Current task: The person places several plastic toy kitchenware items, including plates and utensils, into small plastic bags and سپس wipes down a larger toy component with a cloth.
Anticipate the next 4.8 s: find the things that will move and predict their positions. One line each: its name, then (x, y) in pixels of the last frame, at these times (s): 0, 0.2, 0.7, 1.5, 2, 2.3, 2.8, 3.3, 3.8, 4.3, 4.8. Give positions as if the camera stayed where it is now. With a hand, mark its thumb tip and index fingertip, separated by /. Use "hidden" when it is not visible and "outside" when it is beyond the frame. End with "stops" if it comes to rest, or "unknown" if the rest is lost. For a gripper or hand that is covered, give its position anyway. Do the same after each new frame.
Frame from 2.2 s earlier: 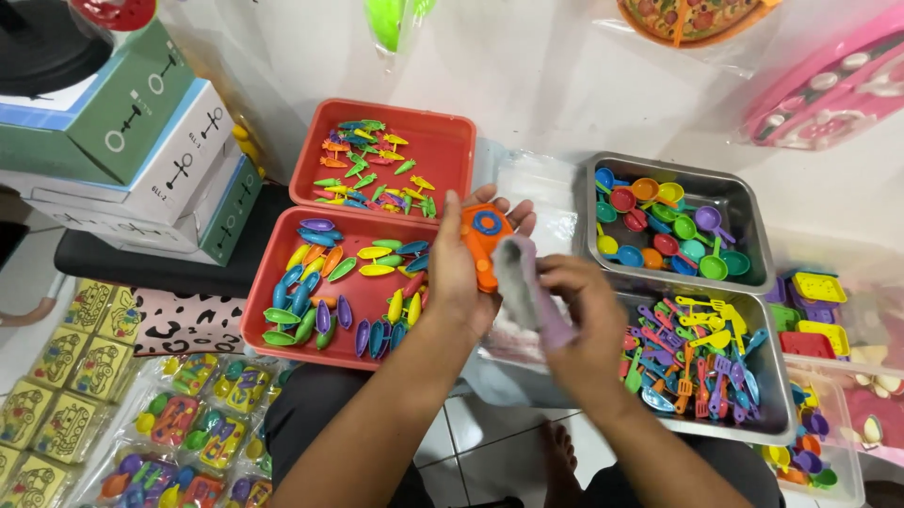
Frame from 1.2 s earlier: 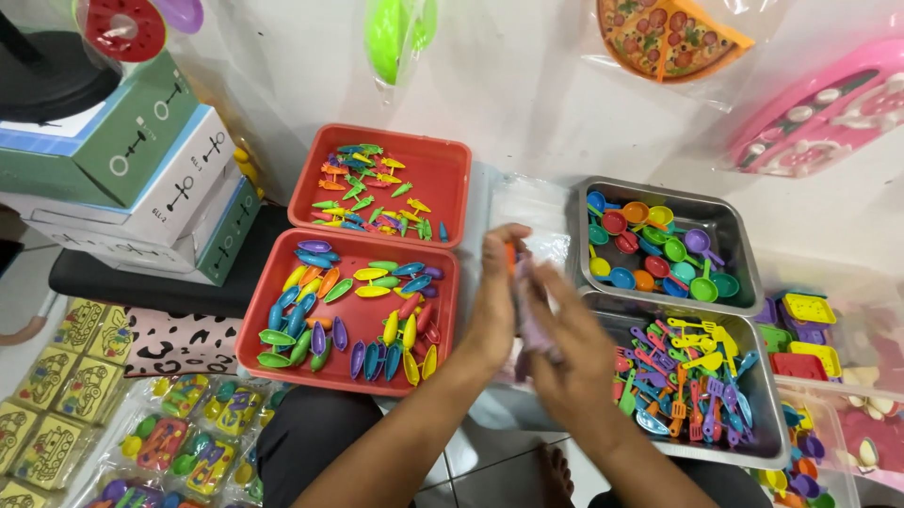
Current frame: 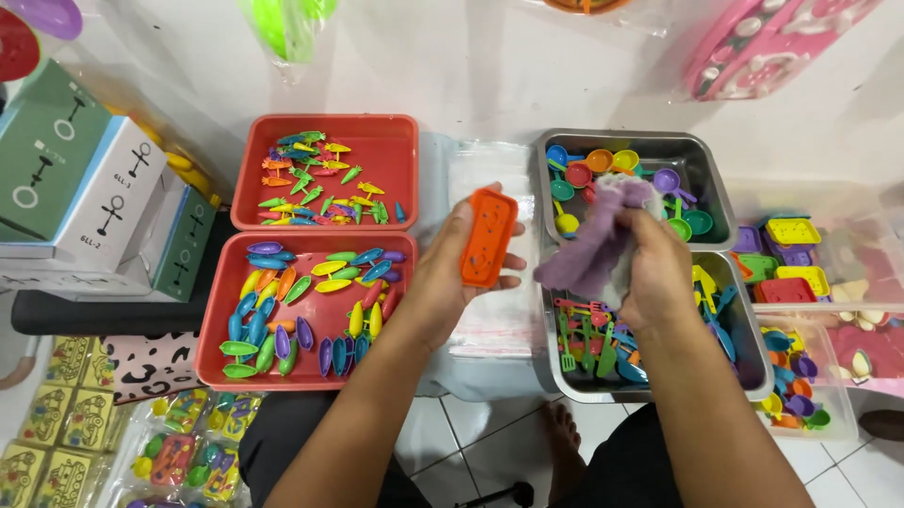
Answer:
orange toy stove with blue burners: (487, 238) (485, 232) (489, 235) (499, 230) (511, 245) (509, 243) (520, 259) (519, 251) (527, 283) (519, 264) (508, 252)
purple and grey cloth: (600, 243) (591, 245) (565, 238) (499, 269) (528, 254) (522, 265) (532, 260) (509, 285) (540, 251) (584, 248) (554, 247)
left hand: (459, 204)/(498, 189) (451, 201)/(501, 202) (456, 205)/(503, 203) (472, 220)/(507, 233) (479, 231)/(519, 240) (461, 231)/(506, 241) (486, 240)/(532, 251) (478, 233)/(516, 256) (494, 254)/(540, 269) (491, 239)/(525, 249) (470, 228)/(504, 236)
right hand: (625, 212)/(625, 214) (600, 210)/(591, 211) (547, 239)/(551, 219) (503, 262)/(496, 264) (524, 250)/(522, 249) (521, 266)/(515, 266) (538, 248)/(526, 243) (512, 276)/(504, 282) (562, 241)/(536, 237) (564, 255)/(584, 234) (543, 242)/(543, 223)

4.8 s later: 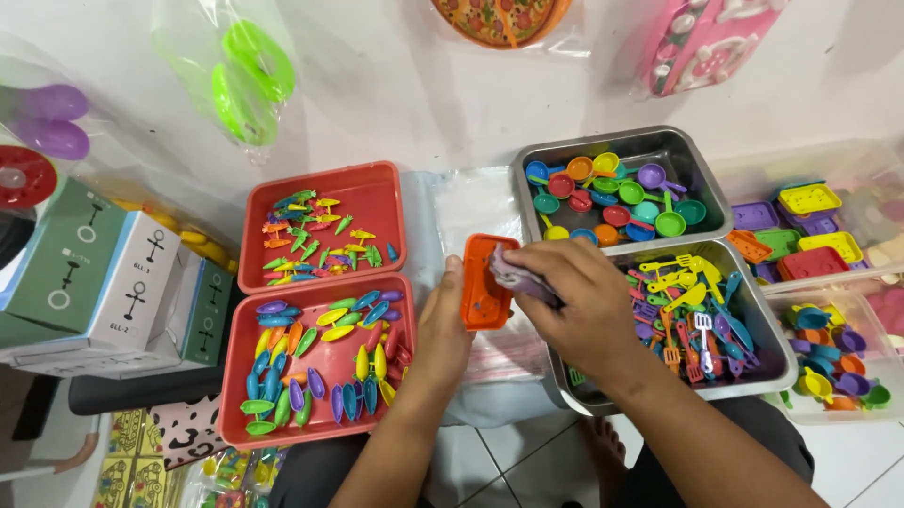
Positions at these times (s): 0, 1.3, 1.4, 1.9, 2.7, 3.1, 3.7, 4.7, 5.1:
orange toy stove with blue burners: (487, 282) (474, 270) (474, 273) (447, 264) (452, 270) (472, 264) (476, 270) (489, 270) (484, 268)
purple and grey cloth: (520, 277) (498, 288) (497, 297) (502, 295) (493, 300) (497, 318) (473, 307) (495, 307) (487, 311)
left hand: (446, 266)/(484, 266) (448, 269)/(486, 241) (450, 265)/(479, 241) (408, 269)/(436, 253) (407, 269)/(462, 235) (440, 270)/(475, 220) (434, 275)/(476, 270) (450, 274)/(498, 272) (442, 276)/(478, 272)
right hand: (509, 273)/(504, 256) (488, 279)/(482, 268) (486, 288)/(481, 285) (503, 298)/(486, 284) (483, 309)/(484, 295) (483, 308)/(474, 299) (477, 310)/(472, 305) (483, 313)/(477, 296) (491, 309)/(477, 296)

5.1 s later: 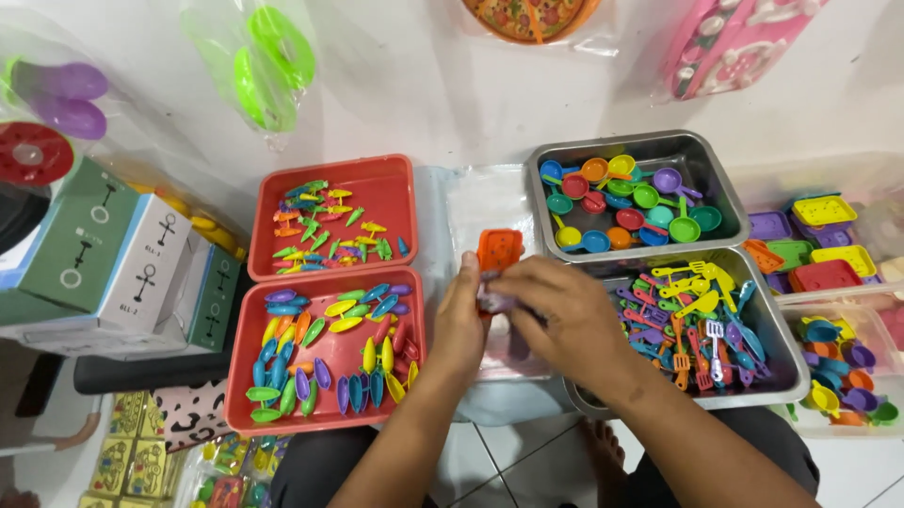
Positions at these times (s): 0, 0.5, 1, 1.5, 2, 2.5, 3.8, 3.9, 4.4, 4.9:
orange toy stove with blue burners: (497, 262) (475, 255) (470, 250) (502, 266) (494, 263) (506, 278) (505, 277) (509, 282) (490, 260) (495, 273)
purple and grey cloth: (501, 305) (479, 307) (517, 343) (507, 272) (502, 286) (531, 260) (532, 260) (532, 265) (494, 298) (522, 275)
left hand: (455, 268)/(490, 266) (437, 263)/(482, 246) (424, 261)/(473, 213) (465, 258)/(513, 258) (459, 258)/(497, 252) (482, 252)/(520, 227) (473, 261)/(512, 253) (483, 263)/(518, 272) (458, 251)/(497, 265) (464, 251)/(501, 288)
right hand: (505, 303)/(492, 289) (485, 307)/(473, 299) (497, 309)/(488, 312) (519, 261)/(508, 261) (502, 287)/(495, 278) (532, 261)/(525, 250) (549, 262)/(535, 261) (541, 258)/(530, 256) (495, 303)/(496, 300) (517, 279)/(521, 266)

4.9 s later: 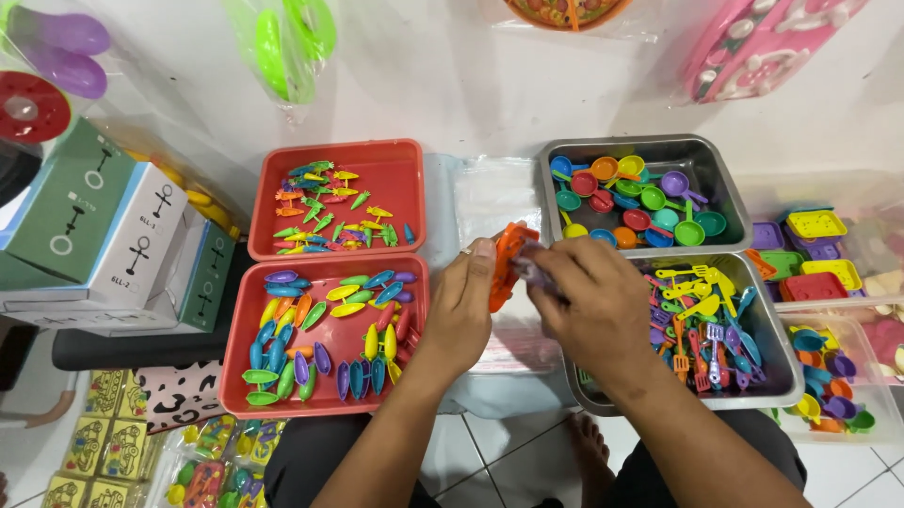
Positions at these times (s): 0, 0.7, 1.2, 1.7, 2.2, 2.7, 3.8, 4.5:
orange toy stove with blue burners: (507, 265) (486, 250) (498, 255) (503, 250) (518, 267) (506, 262) (488, 266) (518, 301)
purple and grey cloth: (533, 268) (518, 315) (514, 298) (518, 306) (539, 274) (546, 278) (543, 263) (529, 270)
left hand: (477, 241)/(512, 281) (457, 240)/(490, 221) (461, 246)/(506, 208) (463, 250)/(510, 216) (485, 258)/(520, 238) (470, 252)/(517, 239) (453, 240)/(479, 195) (501, 239)/(562, 266)
right hand: (527, 272)/(533, 259) (497, 304)/(505, 290) (501, 299)/(497, 287) (508, 291)/(502, 281) (534, 270)/(528, 250) (540, 269)/(525, 262) (550, 273)/(542, 243) (555, 258)/(531, 255)

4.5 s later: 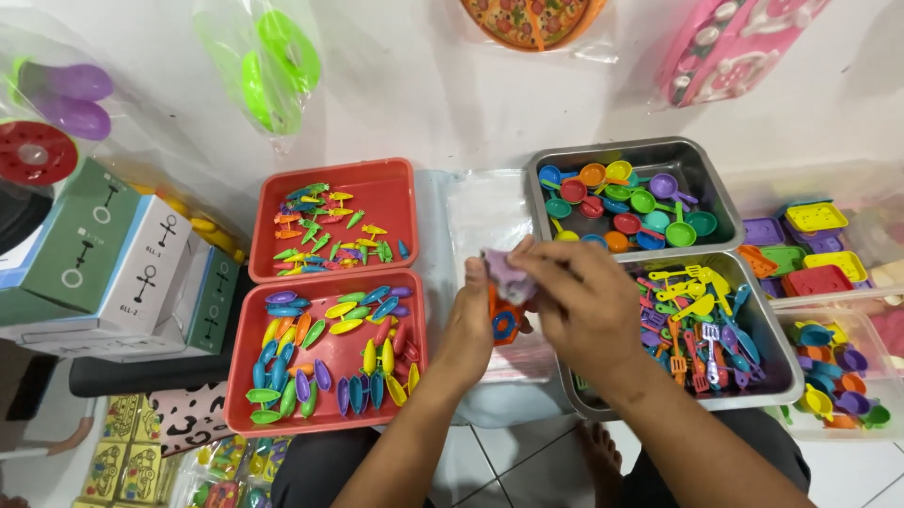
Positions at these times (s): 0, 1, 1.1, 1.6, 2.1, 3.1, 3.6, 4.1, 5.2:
orange toy stove with blue burners: (504, 308) (485, 281) (482, 278) (466, 265) (443, 271) (479, 276) (503, 290) (491, 281) (504, 288)
purple and grey cloth: (511, 277) (504, 294) (499, 316) (480, 313) (467, 328) (488, 315) (534, 279) (507, 293) (520, 260)
left hand: (482, 248)/(548, 271) (453, 247)/(506, 224) (447, 249)/(500, 224) (434, 254)/(464, 211) (386, 253)/(436, 208) (433, 261)/(493, 228) (485, 266)/(529, 248) (461, 248)/(515, 268) (483, 286)/(529, 261)
right hand: (536, 264)/(513, 263) (502, 292)/(502, 283) (497, 309)/(493, 299) (491, 307)/(479, 305) (490, 346)/(470, 320) (483, 319)/(480, 303) (534, 266)/(529, 254) (511, 290)/(509, 271) (528, 256)/(519, 243)

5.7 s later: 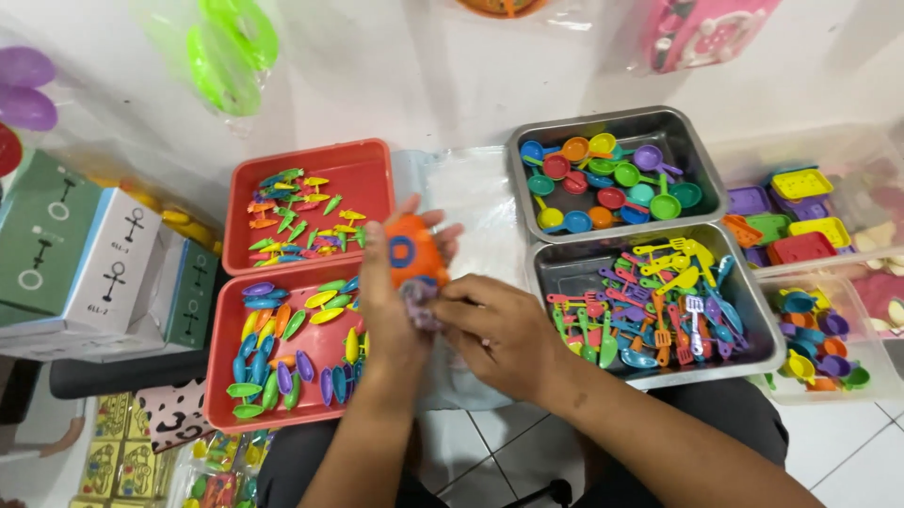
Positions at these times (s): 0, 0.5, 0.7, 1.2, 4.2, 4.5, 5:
orange toy stove with blue burners: (412, 260) (471, 239) (471, 223) (461, 217) stops
purple and grey cloth: (422, 305) (628, 216) (621, 224) (529, 249) hidden (445, 236) (487, 256)
small green toy cup: hidden hidden hidden hidden hidden (853, 340) (562, 214)
left hand: (362, 226)/(409, 200) (497, 239)/(481, 217) (493, 213)/(455, 169) (543, 271)/(516, 207) unknown
right hand: (436, 315)/(426, 313) (630, 218)/(625, 196) (628, 230)/(630, 206) (531, 255)/(524, 218) (754, 340)/(759, 337) (844, 332)/(850, 324) (570, 235)/(547, 186)

